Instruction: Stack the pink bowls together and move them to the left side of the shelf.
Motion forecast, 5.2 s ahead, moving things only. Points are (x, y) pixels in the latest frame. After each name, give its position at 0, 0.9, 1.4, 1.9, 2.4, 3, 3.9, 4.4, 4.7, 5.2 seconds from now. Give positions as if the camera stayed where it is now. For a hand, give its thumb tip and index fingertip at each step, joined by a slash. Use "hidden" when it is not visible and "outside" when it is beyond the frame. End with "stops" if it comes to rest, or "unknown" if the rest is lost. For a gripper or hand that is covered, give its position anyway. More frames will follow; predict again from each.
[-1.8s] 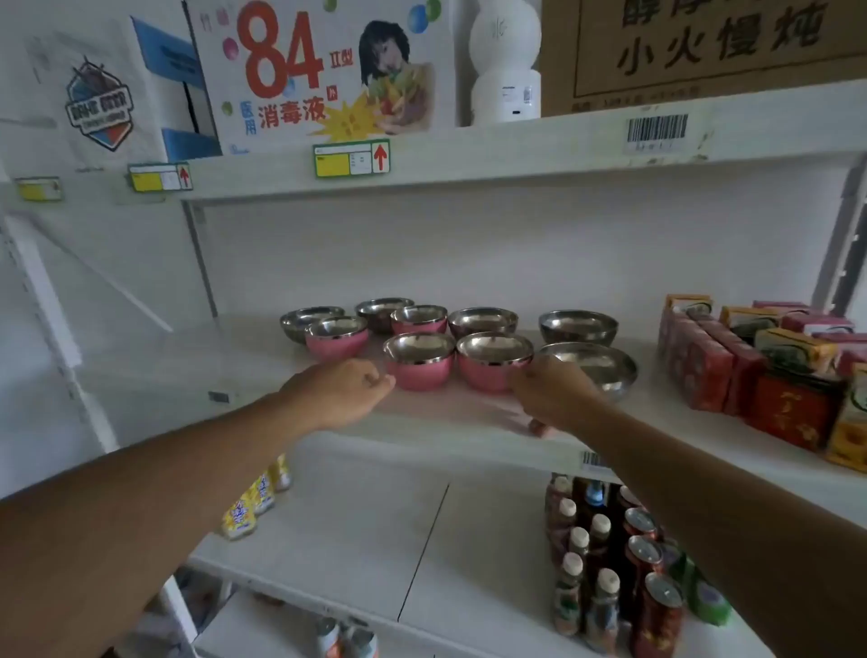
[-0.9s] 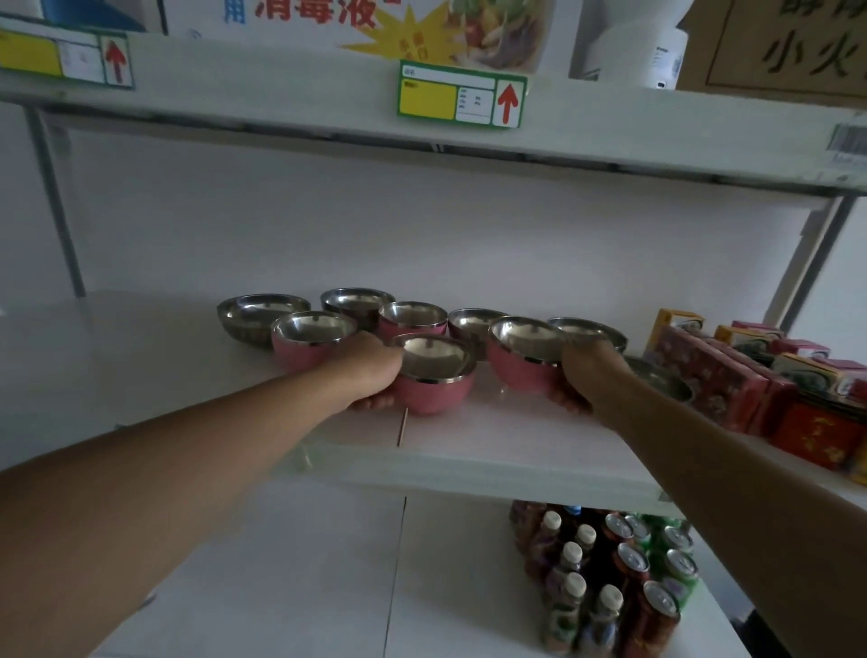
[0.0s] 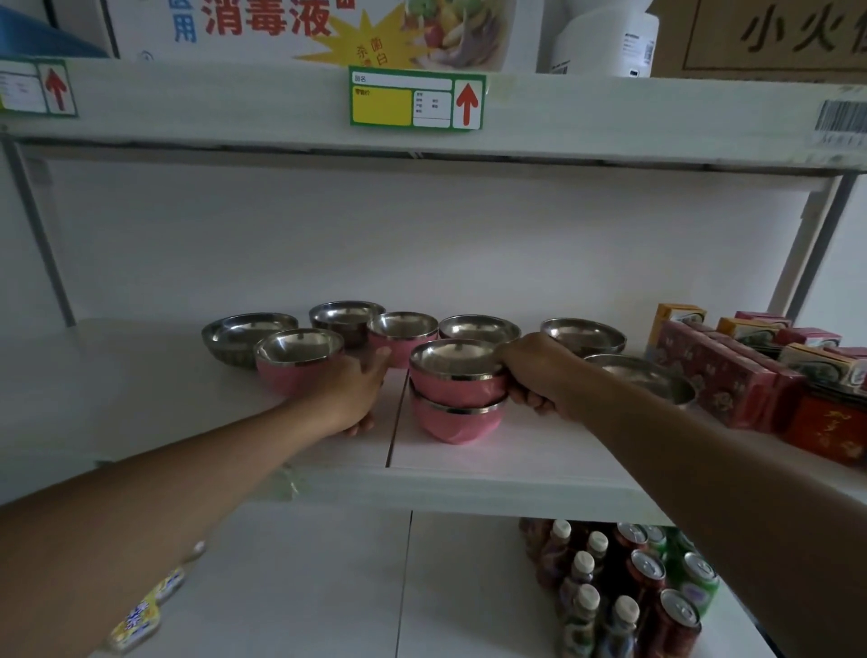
pink bowl with steel lining: (298, 358) (298, 358) (298, 358) (298, 358) (298, 358) (298, 358) (260, 379) (240, 378) (284, 393) (320, 425)
pink bowl with steel lining: (402, 335) (402, 335) (402, 335) (402, 335) (402, 335) (402, 335) (392, 337) (378, 348) (402, 388) (509, 456)
left hand: (383, 343)/(376, 398) (369, 419)/(355, 406) (347, 459)/(329, 465) (238, 432)/(226, 437) (240, 386)/(223, 403) (274, 352)/(238, 390) (221, 359)/(221, 389) (202, 369)/(200, 399) (246, 383)/(246, 411) (280, 425)/(278, 449)
right hand: (503, 359)/(502, 388) (525, 416)/(521, 396) (529, 447)/(518, 433) (359, 461)/(359, 431) (314, 412)/(323, 394) (399, 389)/(407, 389) (387, 326)/(408, 340) (392, 338)/(405, 353) (451, 381)/(438, 408) (568, 430)/(564, 483)

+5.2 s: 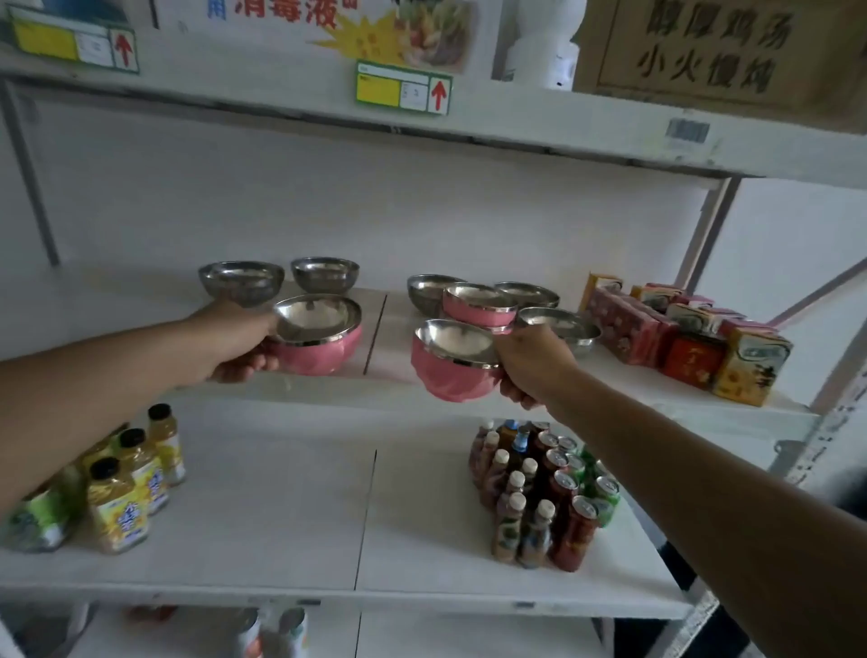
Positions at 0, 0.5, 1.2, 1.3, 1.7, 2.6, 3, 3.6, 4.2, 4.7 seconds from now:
pink bowl with steel lining: (458, 338) (458, 338) (458, 338) (458, 338) (458, 338) (480, 338) (472, 337) (391, 333) (183, 336) (74, 319)
pink bowl with steel lining: (480, 307) (480, 307) (480, 307) (480, 307) (480, 307) (480, 314) (474, 311) (392, 304) (180, 301) (66, 286)
pink bowl with steel lining: (314, 334) (430, 286) (488, 284) (488, 285) (484, 295) (487, 289) (480, 284) (396, 275) (179, 265) (58, 250)
pink bowl with steel lining: (457, 360) (561, 387) (581, 303) (575, 278) (498, 256) (493, 262) (485, 259) (400, 245) (185, 232) (63, 216)
left hand: (282, 334)/(280, 351) (395, 279)/(391, 296) (456, 276)/(460, 283) (452, 281)/(452, 286) (417, 276)/(402, 310) (462, 351)/(458, 328) (454, 349)/(456, 328) (383, 341)/(374, 327) (165, 349)/(156, 325) (51, 331)/(45, 312)
right hand: (499, 341)/(493, 377) (599, 374)/(597, 408) (615, 293)/(614, 318) (615, 278)/(606, 297) (536, 245)/(532, 266) (500, 335)/(499, 318) (488, 338)/(494, 331) (413, 341)/(404, 321) (208, 346)/(206, 322) (89, 325)/(103, 309)

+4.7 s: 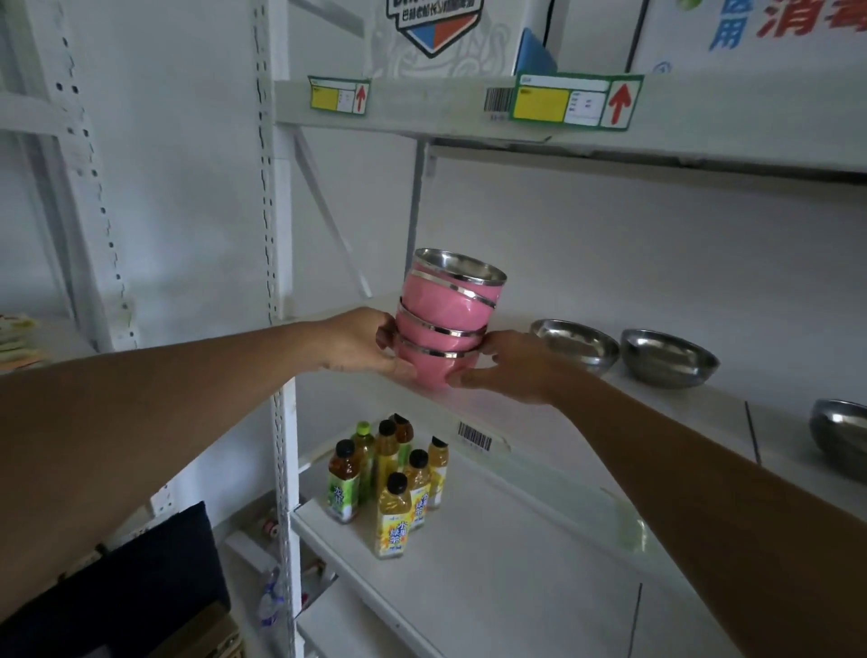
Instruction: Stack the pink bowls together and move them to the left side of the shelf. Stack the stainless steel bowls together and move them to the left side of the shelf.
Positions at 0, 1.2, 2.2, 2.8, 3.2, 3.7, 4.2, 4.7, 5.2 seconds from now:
pink bowl with steel lining: (435, 366) (428, 346) stops
stainless steel bowl: (576, 345) (576, 345) (576, 345) (576, 345) (576, 345) (584, 351) (601, 350) (640, 385) (791, 476)
stainless steel bowl: (668, 358) (668, 358) (668, 358) (668, 358) (668, 358) (656, 356) (697, 376) (816, 435) outside
left hand: (420, 376)/(415, 351) (414, 374)/(406, 360) (790, 526)/(728, 503) (586, 337)/(532, 373) (560, 315)/(529, 345) (544, 334)/(542, 349) (551, 338)/(551, 357) (587, 363)/(583, 388) (694, 432)/(685, 466)
right hand: (448, 379)/(455, 359) (495, 399)/(503, 382) outside (725, 427)/(723, 417) (718, 362)/(723, 382) (690, 370)/(689, 382) (745, 394)/(728, 409) outside/(855, 480) outside

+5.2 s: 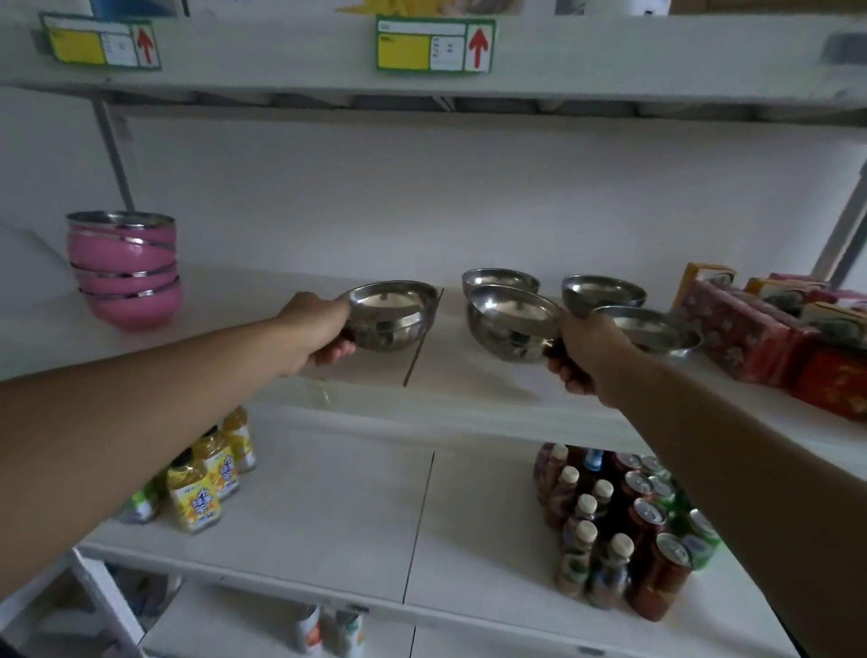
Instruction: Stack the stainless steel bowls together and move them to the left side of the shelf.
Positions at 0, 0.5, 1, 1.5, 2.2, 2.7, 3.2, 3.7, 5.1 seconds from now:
stainless steel bowl: (389, 315) (452, 334) (447, 352) stops
stainless steel bowl: (515, 323) (540, 266) (449, 313) stops
stainless steel bowl: (652, 332) (652, 332) (652, 332) (652, 332) (652, 332) (652, 332) (652, 332) (621, 338) (551, 314)
left hand: (349, 309)/(351, 336) (417, 315)/(413, 346) (361, 282)/(364, 318) (367, 300)/(351, 338) (387, 368)/(384, 371) (475, 426)/(458, 441) (571, 374)/(550, 395) (586, 304)/(572, 323) (461, 274)/(460, 288)
right hand: (552, 321)/(544, 352) (592, 272)/(577, 305) (498, 301)/(497, 325) (503, 292)/(507, 330) (542, 377)/(540, 371) (698, 413)/(696, 434) (707, 349)/(719, 376) (661, 324)/(671, 359) (595, 315)/(587, 331)

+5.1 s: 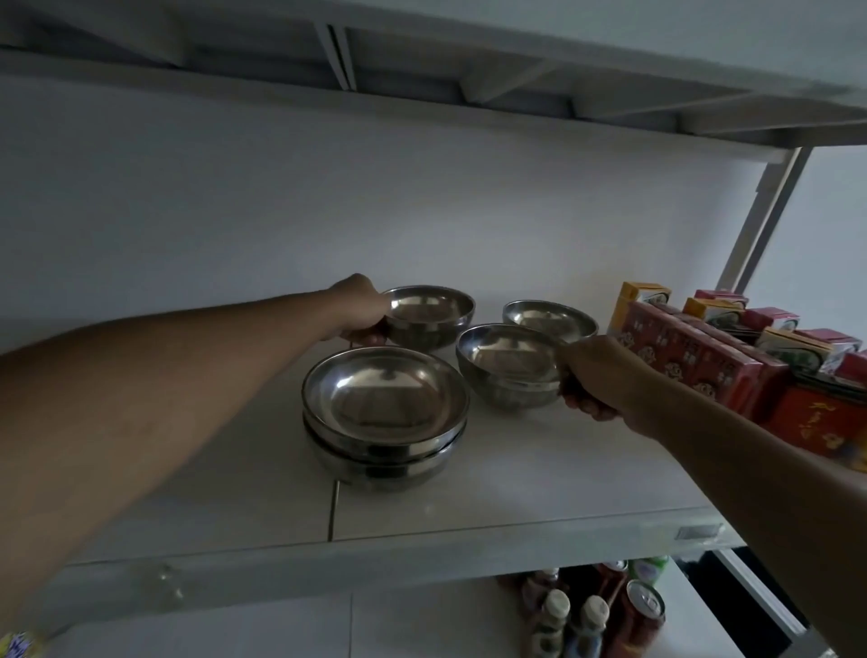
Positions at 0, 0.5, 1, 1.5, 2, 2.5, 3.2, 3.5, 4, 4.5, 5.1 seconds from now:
stainless steel bowl: (425, 316) (386, 280) (405, 348) (390, 377) (394, 399) stops
stainless steel bowl: (511, 365) (526, 375) (560, 401) (545, 292) (378, 341) (395, 362) stops
left hand: (381, 311)/(381, 329) (328, 275)/(333, 301) (307, 330)/(320, 371) (303, 363)/(296, 394) (253, 393)/(216, 451) (269, 431)/(260, 423) (299, 483)/(293, 470) (420, 565)/(410, 576) (685, 504)/(642, 498) (549, 379)/(522, 383) (511, 363)/(490, 370)
right hand: (563, 361)/(565, 390) (567, 354)/(569, 393) (599, 383)/(589, 415) (596, 288)/(583, 318) (446, 321)/(454, 344) (487, 336)/(482, 365) (538, 455)/(530, 423) (685, 477)/(653, 437) (826, 454)/(782, 441) (641, 348)/(642, 371) (581, 337)/(569, 353)

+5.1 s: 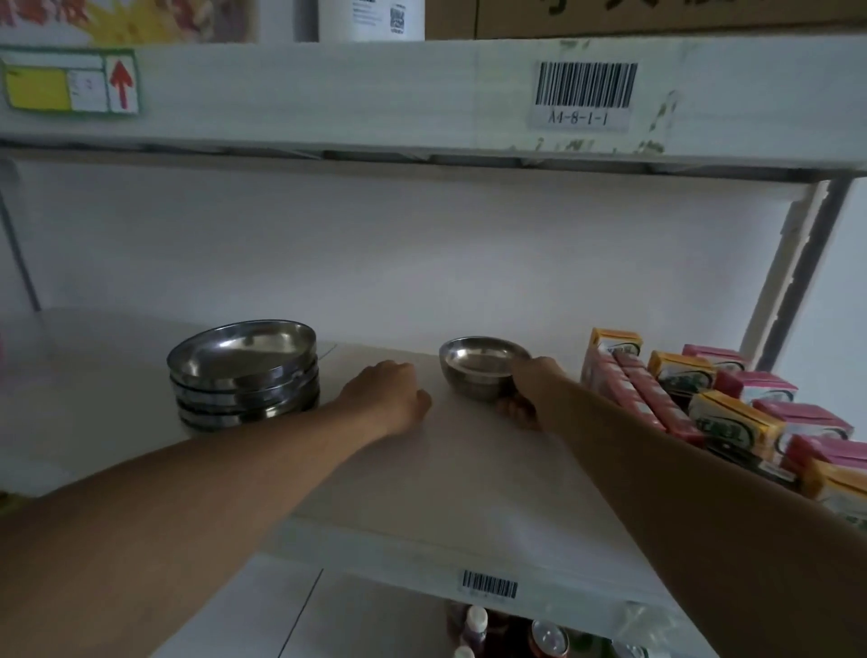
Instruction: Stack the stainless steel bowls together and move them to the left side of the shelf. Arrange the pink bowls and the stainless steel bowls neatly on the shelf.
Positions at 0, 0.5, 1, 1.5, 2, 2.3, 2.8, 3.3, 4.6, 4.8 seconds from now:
stainless steel bowl: (484, 368) (468, 364) (426, 417) (306, 363) (247, 329) (251, 329) (240, 333) stops
left hand: (422, 390)/(403, 394) (422, 425)/(396, 418) (307, 555)/(307, 524) outside/(2, 563) (51, 443)/(61, 446) (91, 420)/(89, 423) (123, 406)/(130, 394) (90, 471)/(107, 450) outside outside
right hand: (522, 378)/(510, 394) (508, 362)/(492, 381) (483, 406)/(464, 441) (393, 367)/(364, 409) (310, 311)/(313, 332) (312, 319)/(323, 341) (314, 306)/(329, 339) (315, 429)/(338, 420) outside outside

